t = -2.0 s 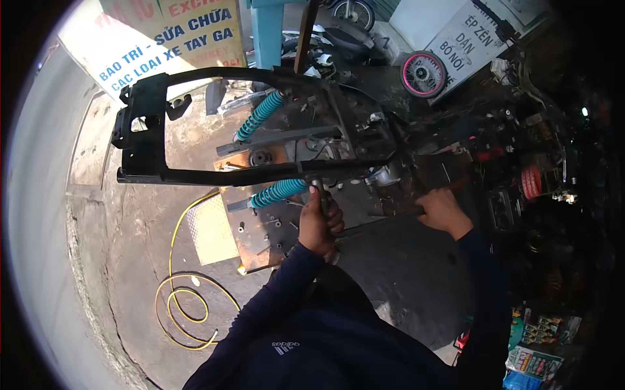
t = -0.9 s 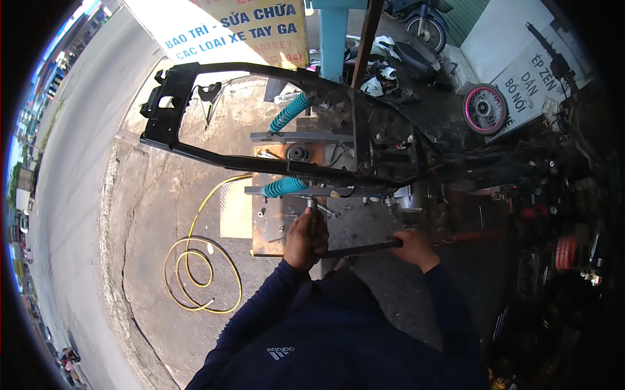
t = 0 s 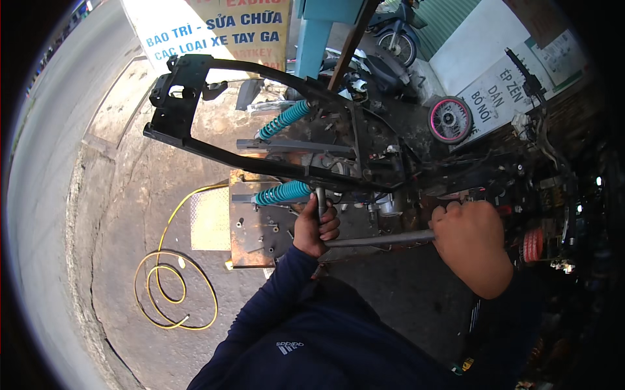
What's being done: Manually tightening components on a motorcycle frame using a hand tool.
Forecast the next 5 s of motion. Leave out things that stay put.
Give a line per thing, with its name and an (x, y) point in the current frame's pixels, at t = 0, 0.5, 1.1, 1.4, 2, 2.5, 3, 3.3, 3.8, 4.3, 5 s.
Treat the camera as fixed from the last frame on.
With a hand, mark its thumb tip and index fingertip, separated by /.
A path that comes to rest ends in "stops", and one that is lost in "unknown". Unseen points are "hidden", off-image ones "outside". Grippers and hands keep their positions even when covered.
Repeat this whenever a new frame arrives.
L-shaped metal wrench handle: (376, 241) (380, 243) (375, 242) (372, 242) (421, 307) (472, 307) (513, 269) (525, 239) (519, 175) (490, 157) hidden
silver socket: (320, 194) (319, 195) (317, 194) (313, 193) (420, 258) (490, 279) (522, 247) (529, 217) (515, 167) hidden hidden
left hand: (311, 193)/(328, 203) (310, 194)/(327, 207) (310, 193)/(324, 207) (308, 192)/(321, 206) (417, 257)/(416, 269) (489, 279)/(487, 284) (522, 248)/(520, 251) (530, 219)/(528, 221) (519, 167)/(514, 166) (494, 162)/(494, 165) (489, 167)/(489, 168)
right hand: (444, 228)/(447, 226) (436, 242)/(443, 232) (429, 239)/(436, 232) (425, 238)/(429, 230) (433, 321)/(441, 316) (463, 325)/(463, 327) (506, 284)/(508, 287) (520, 249)/(522, 251) (525, 184)/(523, 185) unknown

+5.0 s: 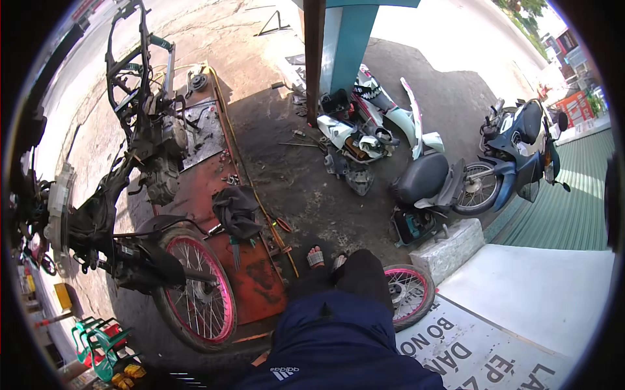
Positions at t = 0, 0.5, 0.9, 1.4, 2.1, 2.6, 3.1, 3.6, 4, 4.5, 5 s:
L-shaped metal wrench handle: hidden hidden hidden (230, 178) (171, 63) (205, 57) (201, 58) (196, 36) (185, 13) (185, 11) (179, 8)
silver socket: hidden hidden hidden hidden (173, 61) (230, 70) (222, 97) (182, 75) (159, 40) stops
left hand: (261, 347)/(264, 347) (271, 285)/(273, 284) (284, 243)/(285, 241) (243, 178)/(245, 177) (179, 49)/(180, 61) (227, 66)/(227, 74) (220, 97)/(218, 102) (184, 67)/(190, 70) (159, 37)/(164, 35) stops

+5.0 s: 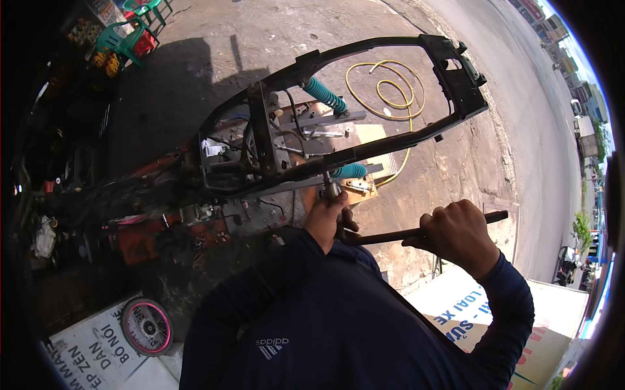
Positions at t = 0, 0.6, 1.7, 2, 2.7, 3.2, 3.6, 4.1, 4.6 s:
L-shaped metal wrench handle: (391, 237) (395, 230) (345, 248) (373, 249) (359, 255) (356, 263) (364, 256) (359, 263) (354, 260)
left hand: (346, 193)/(347, 202) (340, 196)/(343, 205) (329, 186)/(334, 196) (329, 190)/(341, 193) (339, 213)/(347, 208) (338, 208)/(349, 206) (345, 204)/(350, 202) (346, 209)/(349, 208) (354, 242)/(360, 238)
right hand: (410, 246)/(440, 232) (413, 234)/(437, 221) (346, 249)/(348, 247) (447, 267)/(427, 280) (405, 334)/(383, 329) (385, 316)/(380, 305) (361, 298)/(378, 301) (374, 313)/(379, 316) (357, 301)/(364, 302)

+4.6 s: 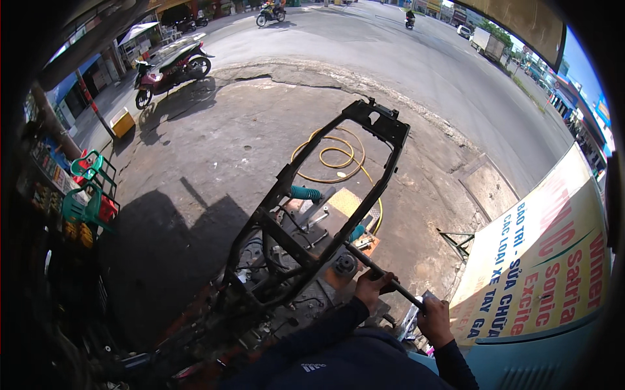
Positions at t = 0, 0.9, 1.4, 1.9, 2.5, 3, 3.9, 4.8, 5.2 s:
L-shaped metal wrench handle: (398, 288) (395, 288) (388, 278) (386, 276) stops
left hand: (390, 275)/(392, 271) (389, 275)/(392, 269) (360, 321)/(362, 312) (349, 338)/(352, 329) (346, 339)/(352, 329) (330, 350)/(336, 332) (316, 363)/(311, 356) (323, 318)/(323, 315) (360, 257)/(365, 246)
right hand: (422, 312)/(427, 310) (406, 301)/(408, 298) (401, 292)/(403, 300) (399, 285)/(403, 297) (396, 279)/(400, 294) (395, 280)/(398, 295) (391, 281)/(395, 289) (391, 276)/(393, 290) (392, 276)/(394, 291)

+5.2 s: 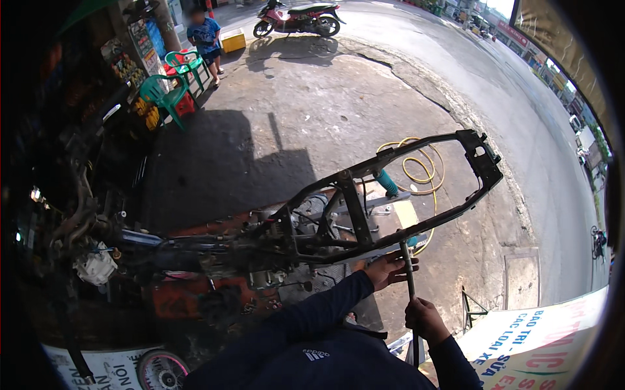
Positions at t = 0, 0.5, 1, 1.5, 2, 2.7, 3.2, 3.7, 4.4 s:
L-shaped metal wrench handle: (411, 290) (414, 291) (412, 290) (408, 290) (415, 289) (413, 288) (435, 322) (444, 292) (431, 287)
left hand: (405, 261)/(413, 255) (411, 256)/(413, 255) (408, 255)/(408, 253) (396, 254)/(401, 251) (407, 257)/(410, 255) (409, 259)/(413, 257) stops
right hand: (418, 294)/(411, 308) (420, 291)/(413, 305) (417, 288)/(412, 302) (413, 285)/(407, 297) (417, 281)/(411, 293) (412, 285)/(410, 294) (444, 305)/(439, 320) (499, 288)/(484, 300) (459, 283)/(457, 291)

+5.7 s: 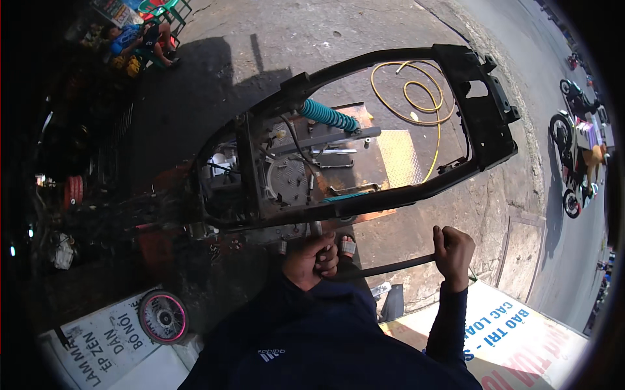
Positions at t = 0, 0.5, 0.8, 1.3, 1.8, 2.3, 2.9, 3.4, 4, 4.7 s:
L-shaped metal wrench handle: (389, 268) (345, 262) (390, 264) (395, 300) (397, 286) (396, 277) (399, 268) (398, 270) (394, 262) (376, 268)
silver socket: (316, 228) (318, 224) (316, 230) (324, 222) (327, 222) (328, 223) (326, 221) (327, 222) (325, 218) (328, 242)
left hand: (330, 231)/(325, 246) (318, 233)/(331, 238) (309, 234)/(331, 239) (318, 218)/(335, 234) (319, 217)/(339, 235) (319, 218)/(341, 236) (317, 215)/(337, 234) (320, 218)/(338, 242) (316, 217)/(335, 241) (320, 242)/(333, 248)
right hand: (438, 226)/(446, 243) (359, 226)/(360, 237) (432, 230)/(443, 238) (438, 329)/(475, 323) (483, 280)/(488, 289) (475, 260)/(483, 270) (464, 247)/(473, 254) (464, 255)/(474, 257) (459, 245)/(467, 246) (405, 256)/(414, 247)

